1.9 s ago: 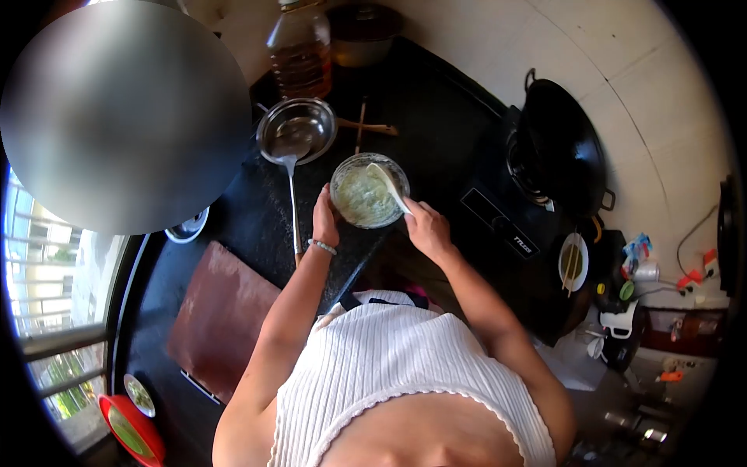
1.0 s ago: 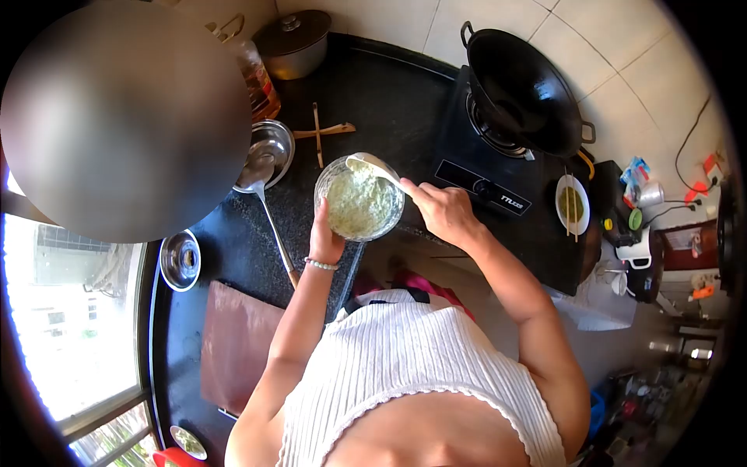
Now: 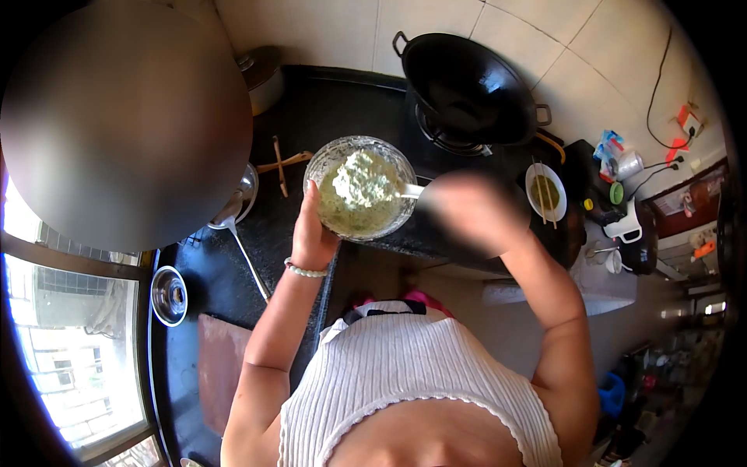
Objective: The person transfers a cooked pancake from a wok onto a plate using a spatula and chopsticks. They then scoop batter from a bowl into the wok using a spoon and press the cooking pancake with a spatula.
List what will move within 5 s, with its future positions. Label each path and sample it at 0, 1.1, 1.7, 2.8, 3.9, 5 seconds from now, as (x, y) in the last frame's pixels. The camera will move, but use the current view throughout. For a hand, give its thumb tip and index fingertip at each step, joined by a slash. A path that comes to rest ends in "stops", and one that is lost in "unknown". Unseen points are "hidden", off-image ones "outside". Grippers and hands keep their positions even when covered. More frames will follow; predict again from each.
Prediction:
glass bowl of batter: (360, 188) (402, 99) (334, 208) (374, 209) (452, 125) (473, 98)
white plastic spoon: (388, 187) (513, 73) (487, 104) (478, 107) (504, 85) (498, 83)
left hand: (309, 181)/(336, 174) (346, 83)/(376, 88) (277, 225)/(302, 205) (320, 216)/(344, 201) (408, 100)/(423, 105) (438, 69)/(447, 78)
right hand: (444, 208)/(431, 205) (541, 94)/(533, 85) (506, 112)/(500, 107) (500, 108)/(501, 114) (553, 109)/(536, 96) (550, 104)/(534, 102)

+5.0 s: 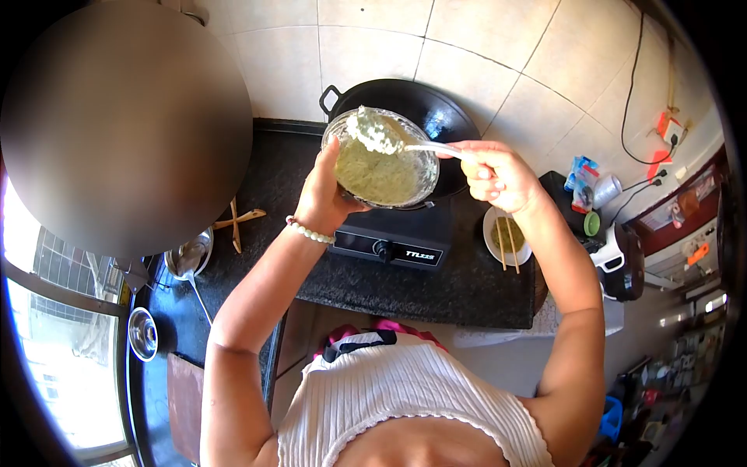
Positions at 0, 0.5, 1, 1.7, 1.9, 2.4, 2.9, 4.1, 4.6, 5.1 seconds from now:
glass bowl of batter: (381, 159) (326, 192) (293, 263) (298, 278) (300, 279) (303, 281) (309, 280) hidden (313, 277) (305, 272)
white plastic spoon: (399, 140) (439, 128) (422, 151) (415, 153) (424, 149) (424, 155) (405, 153) (406, 140) (434, 128) (328, 235)
left hand: (332, 136)/(356, 139) (269, 184)/(298, 177) (244, 272)/(268, 257) (252, 287)/(274, 274) unknown
right hand: (466, 153)/(444, 155) (465, 140)/(455, 133) (449, 160)/(438, 153) (435, 153)/(429, 152) (445, 146)/(440, 145) (445, 151)/(440, 149) (425, 153)/(419, 151) (427, 144)/(421, 140) (464, 139)/(455, 136) (376, 247)/(361, 233)

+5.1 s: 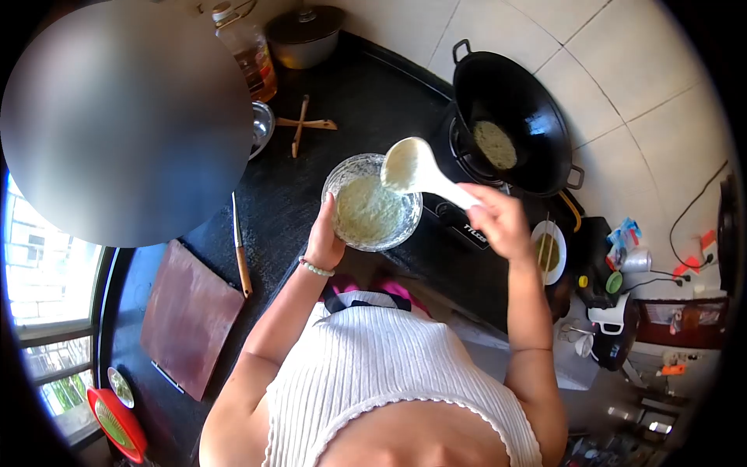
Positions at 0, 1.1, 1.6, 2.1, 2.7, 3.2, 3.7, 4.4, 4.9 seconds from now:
glass bowl of batter: (372, 203) (299, 211) (351, 197) (415, 182) (392, 207) (364, 211) (363, 214) stops
white plastic spoon: (428, 176) (334, 202) (377, 197) (452, 164) (517, 135) (531, 135) (514, 148) (525, 140) (529, 127)
left hand: (329, 194)/(350, 189) (262, 205)/(274, 192) (310, 183)/(326, 179) (370, 157)/(391, 157) (349, 194)/(367, 191) (319, 206)/(339, 199) unknown
right hand: (471, 210)/(462, 189) (355, 241)/(344, 219) (420, 228)/(402, 214) (514, 203)/(490, 188) (543, 161)/(537, 145) (555, 152)/(552, 139) (537, 156)/(530, 152) (549, 151)/(542, 147) (558, 144)/(550, 138)

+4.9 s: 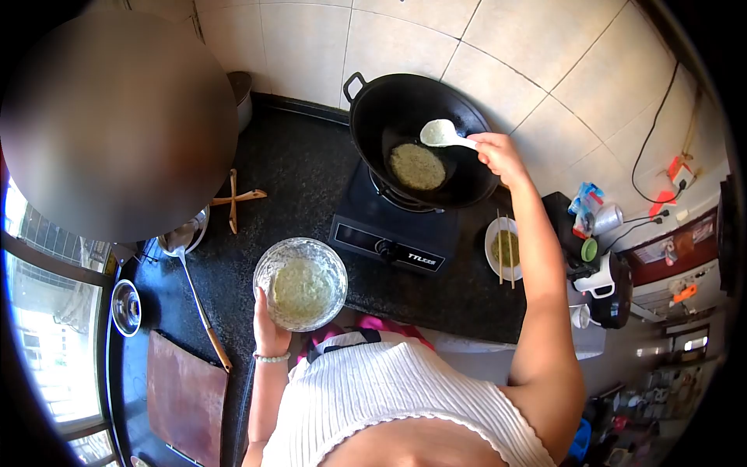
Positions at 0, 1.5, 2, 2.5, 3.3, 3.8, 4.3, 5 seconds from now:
glass bowl of batter: (300, 284) (231, 274) (231, 268) stops
white plastic spoon: (447, 137) (240, 280) (244, 270) stops
metal spatula with wooden handle: (194, 294) (194, 294) (194, 294) (194, 294) (197, 294) (253, 257) (469, 218) (351, 209)
left hand: (259, 289)/(279, 277) (208, 285)/(217, 280) (213, 292)/(214, 284) (322, 311)/(329, 321) (223, 341)/(211, 339) (307, 311)/(308, 313) (484, 304)/(488, 294) (377, 298)/(375, 294)
right hand: (477, 147)/(468, 142) (270, 305)/(260, 291) (385, 318)/(388, 317) (468, 302)/(470, 299) (405, 302)/(403, 301) (378, 321)/(372, 312) (481, 295)/(470, 284) (514, 269)/(507, 263)

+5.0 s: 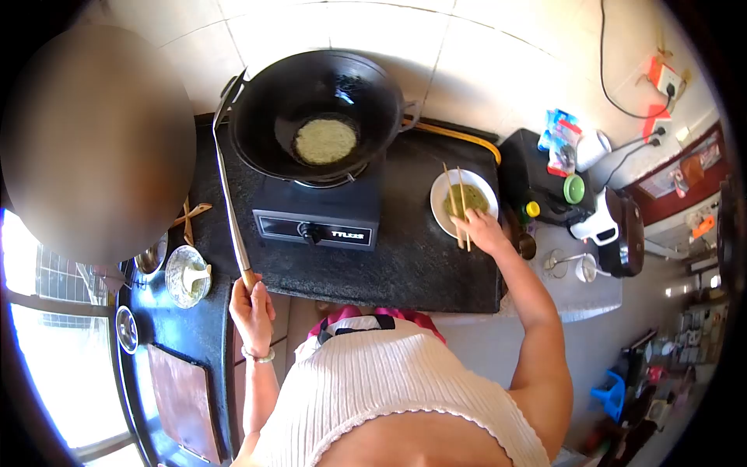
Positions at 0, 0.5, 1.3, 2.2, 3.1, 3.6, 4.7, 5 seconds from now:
metal spatula with wooden handle: (228, 204) (188, 189) (192, 166) (198, 168) (237, 187) (240, 216) (243, 201) (246, 195)
pair of wooden chopsticks: (458, 207) (472, 162) (409, 128) (442, 128) (482, 209) (498, 253) (484, 241) (491, 237)
cooked green pancake: (465, 202) (465, 202) (465, 202) (465, 202) (465, 202) (465, 202) (457, 186) (459, 185)
left hand: (258, 282)/(260, 278) (201, 250)/(208, 249) (195, 229)/(202, 230) (201, 238)/(209, 236) (250, 267)/(258, 264) (257, 270)/(266, 265) (261, 260)/(271, 257) (262, 262)/(272, 256)
right hand: (469, 226)/(458, 220) (483, 179)/(472, 170) (385, 124)/(394, 128) (432, 120)/(432, 118) (478, 216)/(481, 214) (512, 253)/(509, 251) (498, 249)/(494, 244) (501, 238)/(501, 233)

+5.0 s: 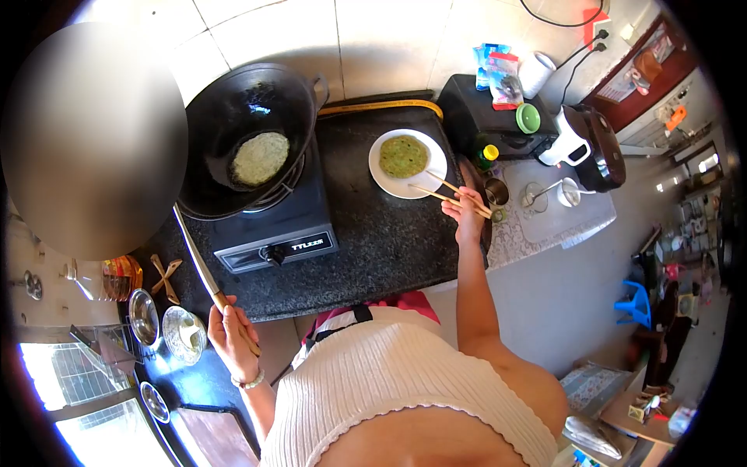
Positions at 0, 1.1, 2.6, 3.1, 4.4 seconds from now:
metal spatula with wooden handle: (194, 248) (216, 225) (385, 212) (383, 216) (354, 229)
pair of wooden chopsticks: (454, 195) (445, 199) (450, 185) (453, 188) (326, 205)
cooked green pancake: (403, 156) (403, 156) (400, 147) (401, 150) (373, 155)
left hand: (226, 306)/(233, 298) (227, 325)/(226, 314) (359, 264)/(354, 251) (359, 264)/(352, 248) (280, 314)/(280, 317)
right hand: (464, 194)/(462, 189) (463, 202)/(460, 198) (467, 183)/(464, 181) (470, 188)/(468, 186) (386, 173)/(362, 185)

